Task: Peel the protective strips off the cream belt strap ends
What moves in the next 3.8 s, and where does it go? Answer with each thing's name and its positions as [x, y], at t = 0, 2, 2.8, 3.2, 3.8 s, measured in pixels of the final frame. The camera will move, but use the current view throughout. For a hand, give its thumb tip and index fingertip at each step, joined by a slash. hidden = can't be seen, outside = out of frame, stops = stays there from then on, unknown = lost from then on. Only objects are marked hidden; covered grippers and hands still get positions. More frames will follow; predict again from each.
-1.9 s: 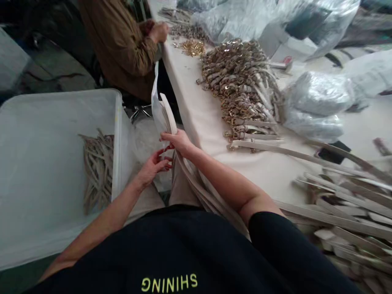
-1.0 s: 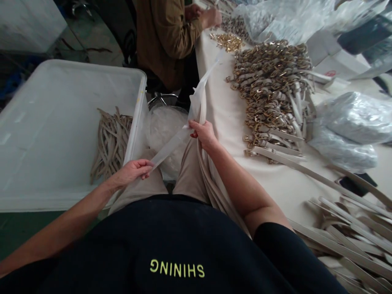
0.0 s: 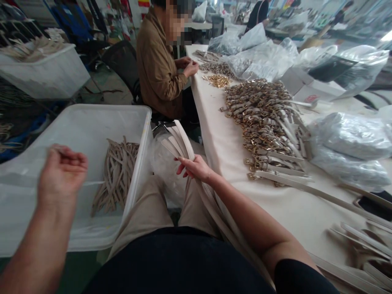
bundle of cream belt straps: [202, 181] [190, 194] [199, 191] [188, 196] [188, 195]
translucent plastic strip: [113, 154] [155, 179] [145, 175] [144, 176] [141, 178]
right hand: [177, 157]/[173, 163] [169, 186]/[175, 194] [171, 180]/[176, 190] [161, 183]/[163, 188] [161, 183]/[162, 190]

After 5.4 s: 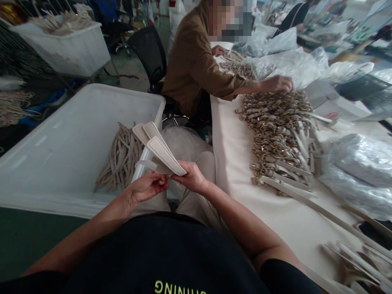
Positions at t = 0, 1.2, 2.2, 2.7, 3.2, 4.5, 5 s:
bundle of cream belt straps: [194, 185] [208, 172] [209, 171] [213, 169] [223, 169] [223, 160] [223, 158]
translucent plastic strip: [152, 167] [178, 177] [164, 187] hidden hidden hidden hidden
left hand: [167, 177]/[165, 175] [176, 170]/[176, 172] [167, 192]/[165, 193] unknown
right hand: [167, 178]/[168, 175] [195, 145]/[190, 147] [195, 144]/[193, 148] [210, 136]/[205, 141] [228, 132]/[221, 136] [221, 133]/[215, 139] [220, 135]/[213, 143]

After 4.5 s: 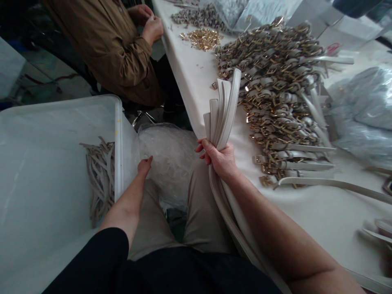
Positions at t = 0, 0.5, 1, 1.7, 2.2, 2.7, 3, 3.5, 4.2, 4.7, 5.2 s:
bundle of cream belt straps: [217, 176] [216, 170] [217, 172] [215, 189] [214, 190] [212, 192] [212, 198] [214, 186] [218, 182] [210, 190] [209, 194]
translucent plastic strip: hidden hidden hidden [154, 173] [167, 161] [180, 166] [182, 174] [182, 165] [193, 151] [175, 159] [164, 166]
left hand: [152, 160]/[151, 164] [165, 169]/[166, 166] [160, 166]/[158, 173] [163, 167]/[161, 165] [164, 160]/[160, 159] unknown
right hand: [201, 138]/[197, 144] [201, 140]/[196, 149] [198, 141]/[196, 148] [184, 154]/[178, 151] [176, 170]/[179, 171] [186, 161]/[187, 165] [185, 160]/[182, 171] [198, 138]/[196, 148] [212, 133]/[211, 139] [177, 159]/[178, 158] [177, 161]/[176, 155]

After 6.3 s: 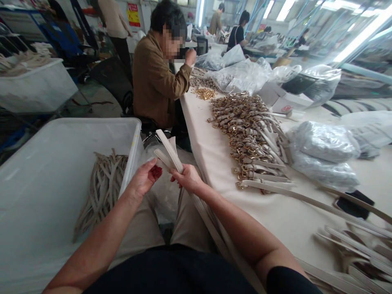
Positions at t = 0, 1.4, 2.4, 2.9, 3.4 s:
bundle of cream belt straps: [194, 194] [185, 209] [176, 194] [158, 174] [178, 187]
translucent plastic strip: [160, 163] [107, 195] [129, 190] [134, 182] [138, 174]
left hand: [158, 158]/[155, 161] [92, 192]/[86, 191] unknown
right hand: [170, 172]/[172, 177] [150, 201]/[158, 200] [156, 195]/[155, 199] [156, 185]/[157, 185] [158, 178]/[159, 183]

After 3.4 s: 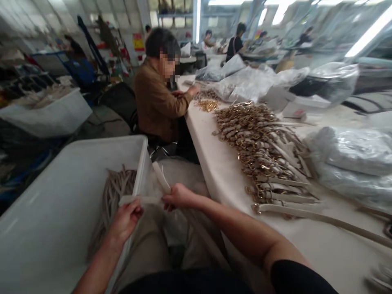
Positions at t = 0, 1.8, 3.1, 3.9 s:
bundle of cream belt straps: [186, 212] [186, 222] [191, 199] [189, 203]
translucent plastic strip: [144, 201] [123, 252] [161, 212] [160, 211]
left hand: [145, 200]/[140, 204] [129, 189]/[127, 185] [166, 189]/[169, 194] [163, 213]/[167, 220]
right hand: [164, 203]/[165, 209] [149, 215]/[152, 212] [161, 185]/[164, 186] [161, 184]/[165, 185]

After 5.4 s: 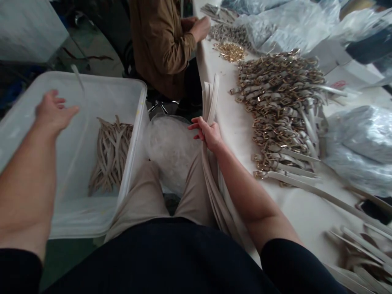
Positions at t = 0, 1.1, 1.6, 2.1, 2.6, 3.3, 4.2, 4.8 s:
bundle of cream belt straps: [207, 155] [205, 148] [205, 151] [204, 149] [205, 150] [205, 153] [186, 167] [190, 169]
translucent plastic strip: hidden hidden hidden hidden hidden [156, 141] [166, 150] [165, 154]
left hand: [67, 99]/[61, 98] [170, 147]/[162, 140] [170, 149]/[168, 151] [184, 167]/[183, 164] unknown
right hand: [196, 113]/[190, 121] [191, 117]/[188, 123] [189, 118]/[187, 123] [188, 120]/[187, 124] [188, 122]/[187, 124] [189, 122]/[188, 125] [171, 133]/[175, 134] [162, 145]/[165, 145]

